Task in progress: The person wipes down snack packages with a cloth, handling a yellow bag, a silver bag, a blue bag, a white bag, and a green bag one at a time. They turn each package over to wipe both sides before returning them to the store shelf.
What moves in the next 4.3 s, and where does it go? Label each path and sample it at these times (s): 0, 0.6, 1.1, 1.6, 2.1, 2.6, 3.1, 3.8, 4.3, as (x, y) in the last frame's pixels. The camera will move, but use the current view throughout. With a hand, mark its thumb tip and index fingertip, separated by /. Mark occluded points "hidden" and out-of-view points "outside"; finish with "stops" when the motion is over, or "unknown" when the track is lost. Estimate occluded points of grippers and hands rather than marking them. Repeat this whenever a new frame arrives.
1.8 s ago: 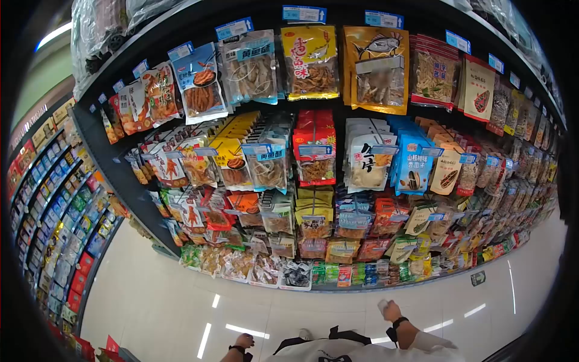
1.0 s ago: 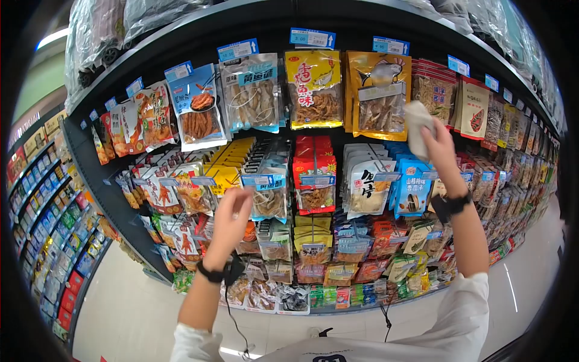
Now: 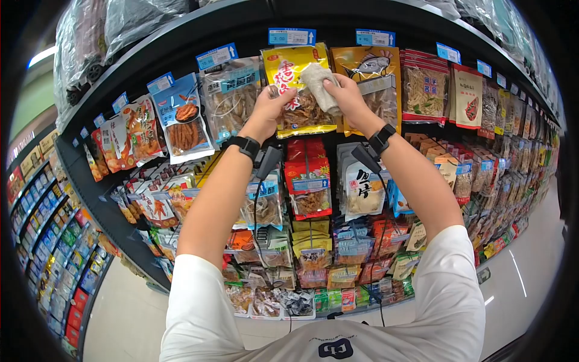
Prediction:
off-white cloth: (319, 86) (348, 116) (293, 238) (306, 227) (338, 204) (336, 215) (300, 242) (293, 277) (321, 236)
yellow snack bag: (299, 92) (299, 128) (314, 213) (324, 250) (305, 254) (306, 252) (299, 243) (284, 227) (306, 220)
left hand: (293, 89)/(290, 87) (297, 134)/(289, 121) (313, 244)/(304, 226) (315, 266)/(308, 248) (302, 268)/(292, 247) (304, 263)/(295, 244) (278, 245)/(291, 236) (256, 236)/(277, 224) (268, 240)/(291, 215)
right hand: (323, 81)/(319, 80) (349, 120)/(351, 112) (313, 236)/(305, 220) (308, 238)/(309, 221) (334, 216)/(338, 203) (332, 219)/(342, 211) (313, 255)/(305, 241) (322, 264)/(306, 263) (305, 250)/(320, 226)

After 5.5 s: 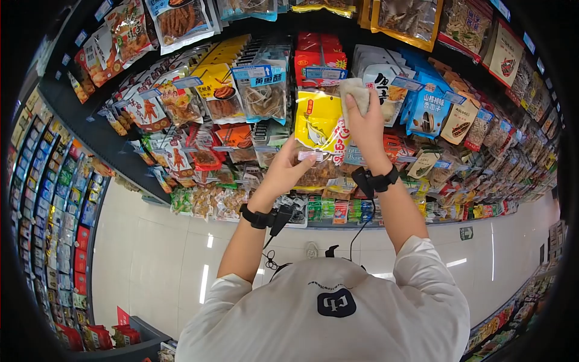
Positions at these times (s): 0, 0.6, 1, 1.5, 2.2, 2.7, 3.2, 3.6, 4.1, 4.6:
off-white cloth: (355, 95) (338, 101) (327, 119) (296, 166) (332, 91) (379, 23) outside outside outside outside
yellow snack bag: (319, 138) (316, 141) (307, 132) (286, 113) (302, 62) (335, 14) outside outside outside outside
left hand: (316, 159)/(310, 132) (313, 157)/(311, 135) (285, 134)/(297, 124) (264, 122)/(281, 111) (294, 98)/(298, 81) outside outside outside outside outside
right hand: (345, 99)/(353, 93) (344, 117)/(343, 97) (332, 139)/(327, 118) (313, 171)/(298, 156) (333, 111)/(341, 85) (365, 15)/(360, 14) outside outside outside outside

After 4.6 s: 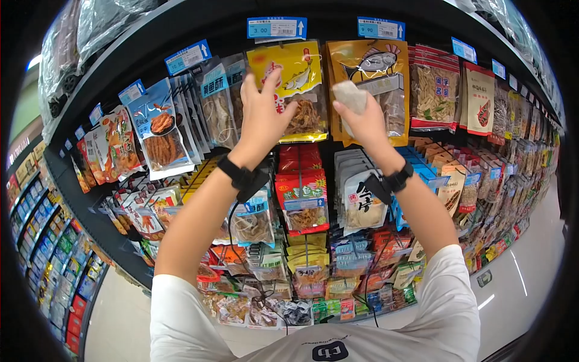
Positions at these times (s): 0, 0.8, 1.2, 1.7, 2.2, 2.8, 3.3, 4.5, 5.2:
off-white cloth: (349, 98) (387, 244) (375, 298) (350, 329) (325, 356) (338, 359) (252, 142) (232, 165) (240, 220)
silver snack bag with light-blue label: (220, 101) (220, 101) (220, 101) (220, 101) (220, 101) (220, 101) (220, 101) (204, 147) (227, 259)
left hand: (291, 103)/(279, 69) (304, 146)/(304, 105) (250, 319)/(251, 315) outside outside (223, 355)/(224, 358) (169, 183)/(166, 168) (187, 170)/(193, 156) (221, 273)/(221, 260)
right hand: (334, 105)/(347, 98) (378, 248)/(384, 240) (370, 304)/(377, 298) (377, 355)/(378, 353) (320, 356)/(331, 352) (336, 357)/(340, 349) (243, 138)/(250, 128) (229, 160)/(233, 147) (236, 228)/(241, 216)

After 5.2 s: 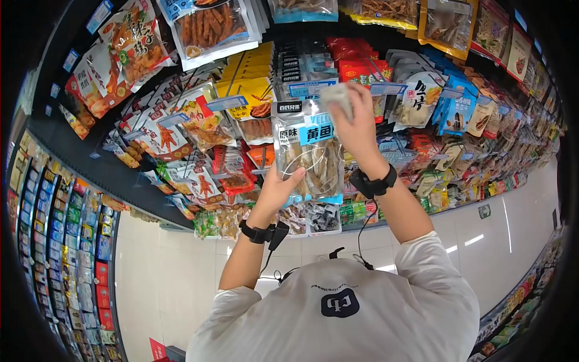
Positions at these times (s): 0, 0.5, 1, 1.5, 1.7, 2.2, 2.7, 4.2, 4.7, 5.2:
off-white cloth: (336, 100) (317, 103) (291, 161) (312, 145) (296, 171) (281, 201) (301, 187) (301, 162) (344, 156) (284, 167)
silver snack bag with light-blue label: (307, 152) (314, 159) (318, 155) (299, 154) (276, 149) (263, 148) (259, 150) (284, 134) (297, 162) (304, 166)
left hand: (303, 170)/(297, 155) (309, 177)/(306, 161) (311, 181)/(305, 166) (289, 168)/(289, 159) (259, 160)/(277, 153) (243, 163)/(270, 151) (239, 162)/(268, 146) (304, 183)/(272, 142) (279, 167)/(270, 149) (297, 177)/(290, 157)
right hand: (332, 108)/(335, 95) (318, 123)/(317, 107) (307, 161)/(292, 141) (318, 161)/(308, 138) (308, 181)/(291, 161) (300, 197)/(275, 186) (310, 188)/(290, 186) (287, 182)/(295, 141) (323, 165)/(321, 142) (293, 169)/(295, 137)

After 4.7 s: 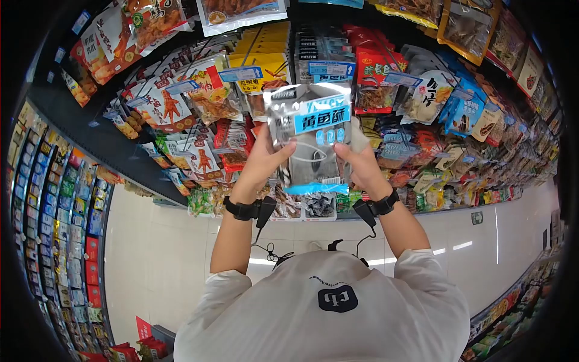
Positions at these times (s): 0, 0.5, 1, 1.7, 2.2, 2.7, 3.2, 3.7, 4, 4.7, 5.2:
off-white cloth: (358, 138) (299, 141) (284, 145) (299, 158) (303, 159) (305, 143) (329, 130) (336, 144) (341, 139) (419, 31) outside
silver snack bag with light-blue label: (310, 138) (315, 144) (317, 146) (296, 138) (299, 137) (295, 133) (290, 115) (288, 105) (283, 106) (369, 13) outside
left hand: (293, 141)/(284, 123) (308, 154)/(302, 134) (308, 168)/(302, 146) (299, 162)/(299, 142) (296, 155)/(296, 137) (269, 133)/(302, 123) (258, 107)/(291, 99) (250, 106)/(279, 91) (241, 108)/(269, 91) outside outside
right hand: (337, 144)/(336, 121) (308, 144)/(313, 112) (294, 154)/(283, 129) (309, 161)/(302, 138) (310, 163)/(302, 142) (308, 156)/(300, 132) (326, 147)/(320, 125) (335, 157)/(321, 147) (346, 149)/(330, 141) (385, 10)/(381, 2) outside

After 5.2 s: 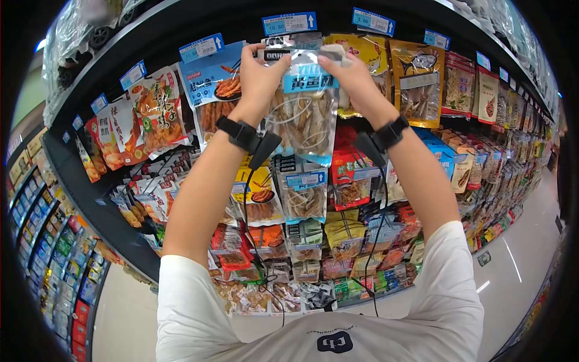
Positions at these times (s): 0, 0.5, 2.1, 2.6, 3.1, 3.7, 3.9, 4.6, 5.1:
off-white cloth: (345, 65) hidden (372, 289) (378, 337) (376, 339) (353, 336) (331, 328) (279, 140) (241, 119)
silver snack bag with light-blue label: (303, 104) (297, 79) stops
blue snack bag: (213, 91) (213, 91) (213, 91) (213, 91) (213, 91) (213, 91) (213, 91) (213, 91) (204, 103)
left hand: (291, 58)/(268, 48) (280, 37)/(263, 33) (264, 331)/(261, 328) outside outside outside outside (178, 195)/(178, 185) (204, 114)/(202, 111)
right hand: (321, 59)/(320, 57) (307, 34)/(312, 36) (371, 289)/(376, 280) (373, 334)/(380, 335) (370, 338)/(379, 332) (347, 340)/(352, 325) (329, 328)/(337, 318) (271, 134)/(282, 121) (233, 111)/(239, 110)

